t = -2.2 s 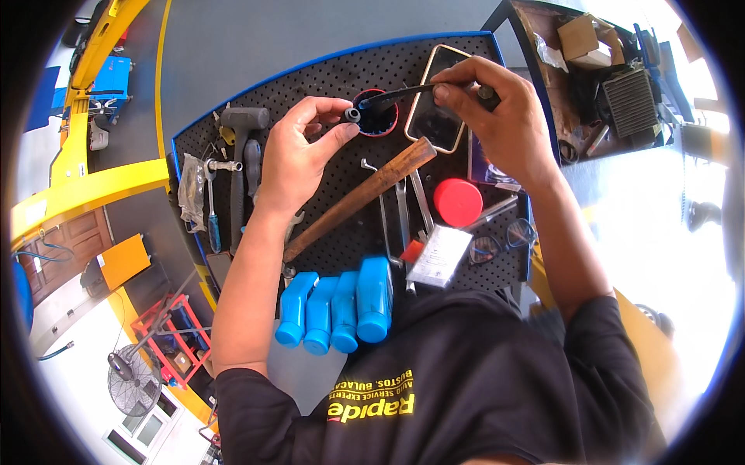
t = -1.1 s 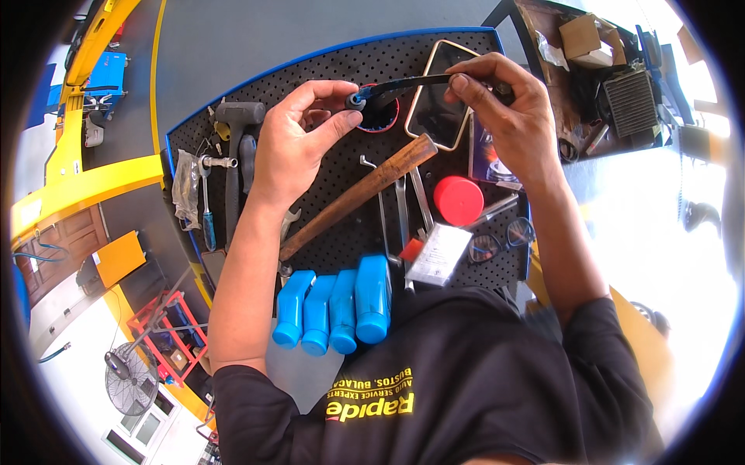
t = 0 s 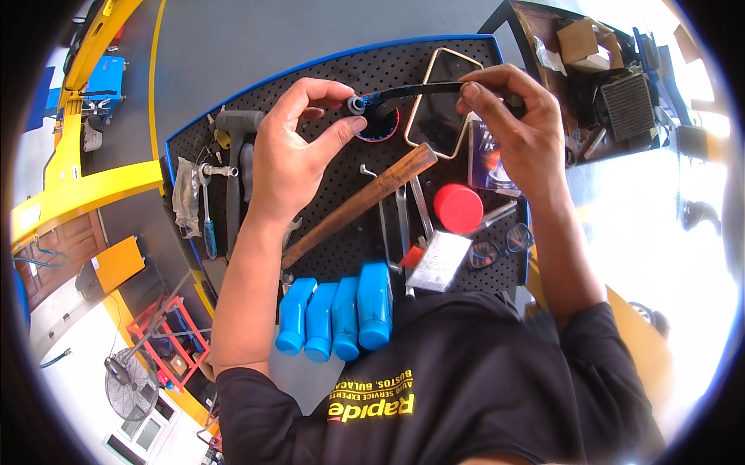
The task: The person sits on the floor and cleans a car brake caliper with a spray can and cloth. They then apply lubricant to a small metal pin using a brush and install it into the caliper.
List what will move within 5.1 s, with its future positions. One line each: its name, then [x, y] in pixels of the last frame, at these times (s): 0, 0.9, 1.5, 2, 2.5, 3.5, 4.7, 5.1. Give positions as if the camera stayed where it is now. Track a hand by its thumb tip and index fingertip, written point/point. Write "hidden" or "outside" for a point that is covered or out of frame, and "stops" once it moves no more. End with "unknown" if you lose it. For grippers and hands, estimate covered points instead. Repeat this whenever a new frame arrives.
flat metal grease applicator blade: [424, 88] [448, 93] [425, 108] [416, 107] [408, 119] [427, 97] [422, 116] [419, 120]
small black rubber boot: [355, 106] [357, 116] [357, 119] [360, 114] [355, 111] [369, 107] [368, 121] [360, 123]
metal caliper slide pin: [512, 105] [511, 120] [510, 130] [504, 141] [508, 135] [516, 124] [510, 122] [501, 125]
left hand: [363, 120]/[348, 98] [360, 132]/[363, 107] [365, 135]/[368, 104] [367, 126]/[358, 83] [364, 118]/[355, 78] [372, 121]/[357, 73] [369, 133]/[374, 97] [364, 136]/[367, 112]
right hand: [469, 90]/[462, 84] [492, 90]/[481, 89] [465, 120]/[464, 105] [453, 124]/[455, 110] [460, 146]/[452, 133] [474, 110]/[468, 103] [465, 122]/[464, 122] [458, 123]/[459, 129]

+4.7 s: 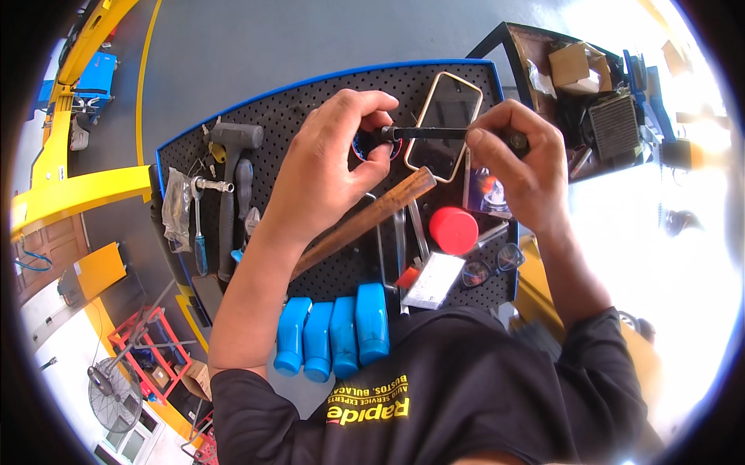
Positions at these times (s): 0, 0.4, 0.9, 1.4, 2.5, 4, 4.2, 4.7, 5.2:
flat metal grease applicator blade: [433, 133] [430, 137] [432, 116] [424, 146] [427, 133] [438, 116] [442, 123] [436, 129] [450, 129]
small black rubber boot: [382, 135] [374, 137] [375, 130] [369, 140] [363, 125] [369, 122] [377, 121] stops
metal caliper slide pin: [514, 142] [506, 144] [515, 143] [511, 156] [490, 174] [519, 151] hidden hidden hidden
left hand: [380, 147]/[390, 111] [376, 150]/[382, 126] [387, 147]/[382, 119] [378, 155]/[383, 127] [368, 145]/[356, 98] [370, 142]/[363, 89] [382, 140]/[368, 87] [381, 139]/[370, 93] [382, 136]/[370, 85]
right hand: [474, 140]/[472, 140] [467, 141]/[466, 146] [472, 128]/[474, 115] [470, 154]/[466, 140] [466, 137]/[458, 155] [486, 144]/[485, 136] [489, 147]/[486, 130] [484, 162]/[483, 134] [503, 154]/[501, 127]

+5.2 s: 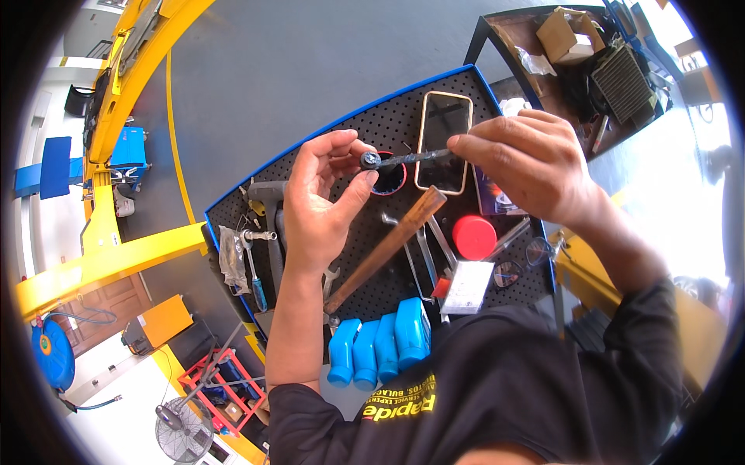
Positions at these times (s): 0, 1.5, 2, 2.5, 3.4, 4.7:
flat metal grease applicator blade: [419, 157] [421, 163] [390, 124] [347, 131] [339, 165] [396, 167]
small black rubber boot: [370, 160] [334, 184] [354, 242] [369, 287] [370, 247] [301, 243]
metal caliper slide pin: hidden [490, 157] [445, 214] [415, 218] hidden [338, 223]
left hand: [374, 174]/[353, 135] [341, 199]/[328, 165] [360, 263]/[348, 218] [381, 311]/[369, 269] [371, 263]/[369, 221] [285, 246]/[301, 226]
right hand: [477, 163]/[461, 142] [461, 163]/[458, 152] [427, 149]/[417, 173] [382, 152]/[383, 168] [374, 173]/[351, 185] [414, 169]/[421, 162]

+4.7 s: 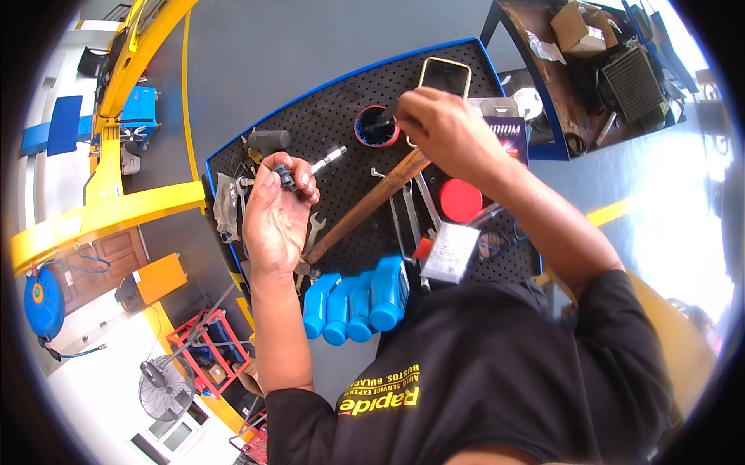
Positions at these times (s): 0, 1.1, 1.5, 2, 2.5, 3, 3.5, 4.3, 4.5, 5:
flat metal grease applicator blade: [388, 121] [393, 123] [393, 121] [363, 145] [396, 128] [387, 124] [402, 109] [376, 118] [377, 124] [393, 126]
small black rubber boot: [285, 177] [269, 149] [264, 148] [264, 153] [264, 170] [270, 167] [279, 152] [278, 148] [284, 153] [261, 144]
metal caliper slide pin: [322, 162] [316, 149] [314, 146] [319, 147] [305, 164] [303, 162] [323, 146] [327, 141] [333, 144] [333, 138]
left hand: [269, 177]/[288, 162] [249, 149]/[277, 143] [247, 146]/[273, 142] [244, 154]/[274, 145] [245, 176]/[270, 158] [260, 172]/[276, 155] [265, 153]/[288, 137] [262, 154]/[289, 137] [271, 161]/[294, 141] [228, 148]/[273, 134]
right hand: [405, 125]/[413, 118] [440, 132]/[437, 120] [442, 135]/[439, 124] [411, 166]/[409, 155] [424, 128]/[428, 117] [401, 125]/[404, 118] [436, 102]/[436, 101] [423, 119]/[418, 109] [423, 123]/[418, 114] [421, 112]/[418, 118]

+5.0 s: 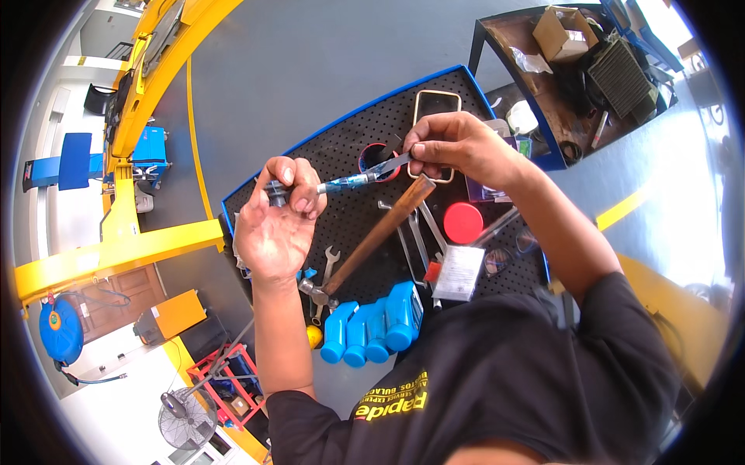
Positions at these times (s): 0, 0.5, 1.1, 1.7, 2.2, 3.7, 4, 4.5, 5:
flat metal grease applicator blade: [391, 164] [379, 128] [394, 120] [369, 125] [377, 126] [398, 121] [387, 135] [408, 126] [388, 158]
small black rubber boot: [277, 193] [259, 164] [271, 158] [275, 153] [282, 153] [287, 152] [293, 149] [295, 157] [329, 189]
metal caliper slide pin: [338, 184] [307, 145] [327, 127] [334, 120] [346, 116] [351, 125] [358, 123] [362, 129] [368, 140]
left hand: [249, 198]/[286, 183] [247, 163]/[267, 160] [261, 153]/[284, 151] [267, 146]/[286, 148] [270, 145]/[293, 147] [279, 144]/[299, 148] [286, 142]/[306, 145] [277, 151]/[308, 148] [328, 198]/[337, 179]
right hand: [415, 149]/[413, 154] [417, 146]/[411, 139] [423, 135]/[429, 124] [404, 148]/[403, 137] [404, 141]/[404, 130] [429, 145]/[420, 135] [422, 150]/[417, 144] [433, 143]/[428, 143] [420, 166]/[413, 167]

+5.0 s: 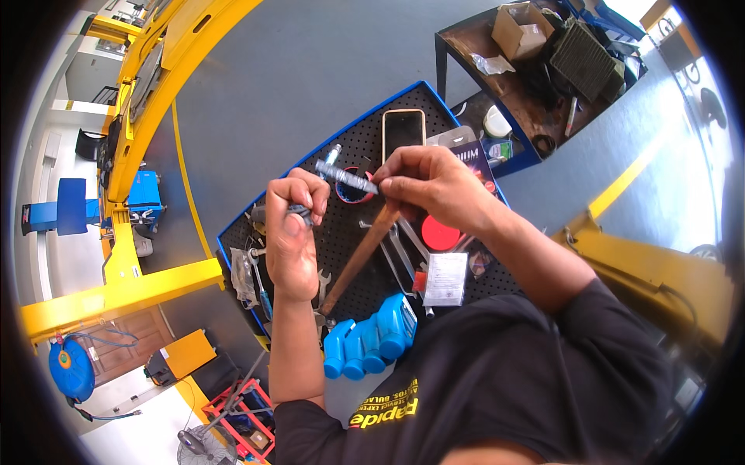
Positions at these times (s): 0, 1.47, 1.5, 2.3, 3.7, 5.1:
flat metal grease applicator blade: [354, 180] [371, 190] [371, 190] [379, 189] [355, 182] [365, 163]
small black rubber boot: [298, 214] hidden hidden hidden [311, 236] [267, 237]
metal caliper slide pin: [326, 166] [355, 217] [355, 217] [357, 212] [340, 189] [329, 183]
left hand: [296, 221]/[305, 204] [372, 283]/[365, 265] [372, 283]/[364, 266] [370, 280]/[368, 256] [307, 247]/[315, 225] [246, 232]/[276, 225]
right hand: [383, 183]/[379, 185] [397, 168]/[394, 169] [396, 168]/[393, 169] [412, 171]/[406, 172] [398, 180]/[389, 176] [394, 181]/[390, 179]

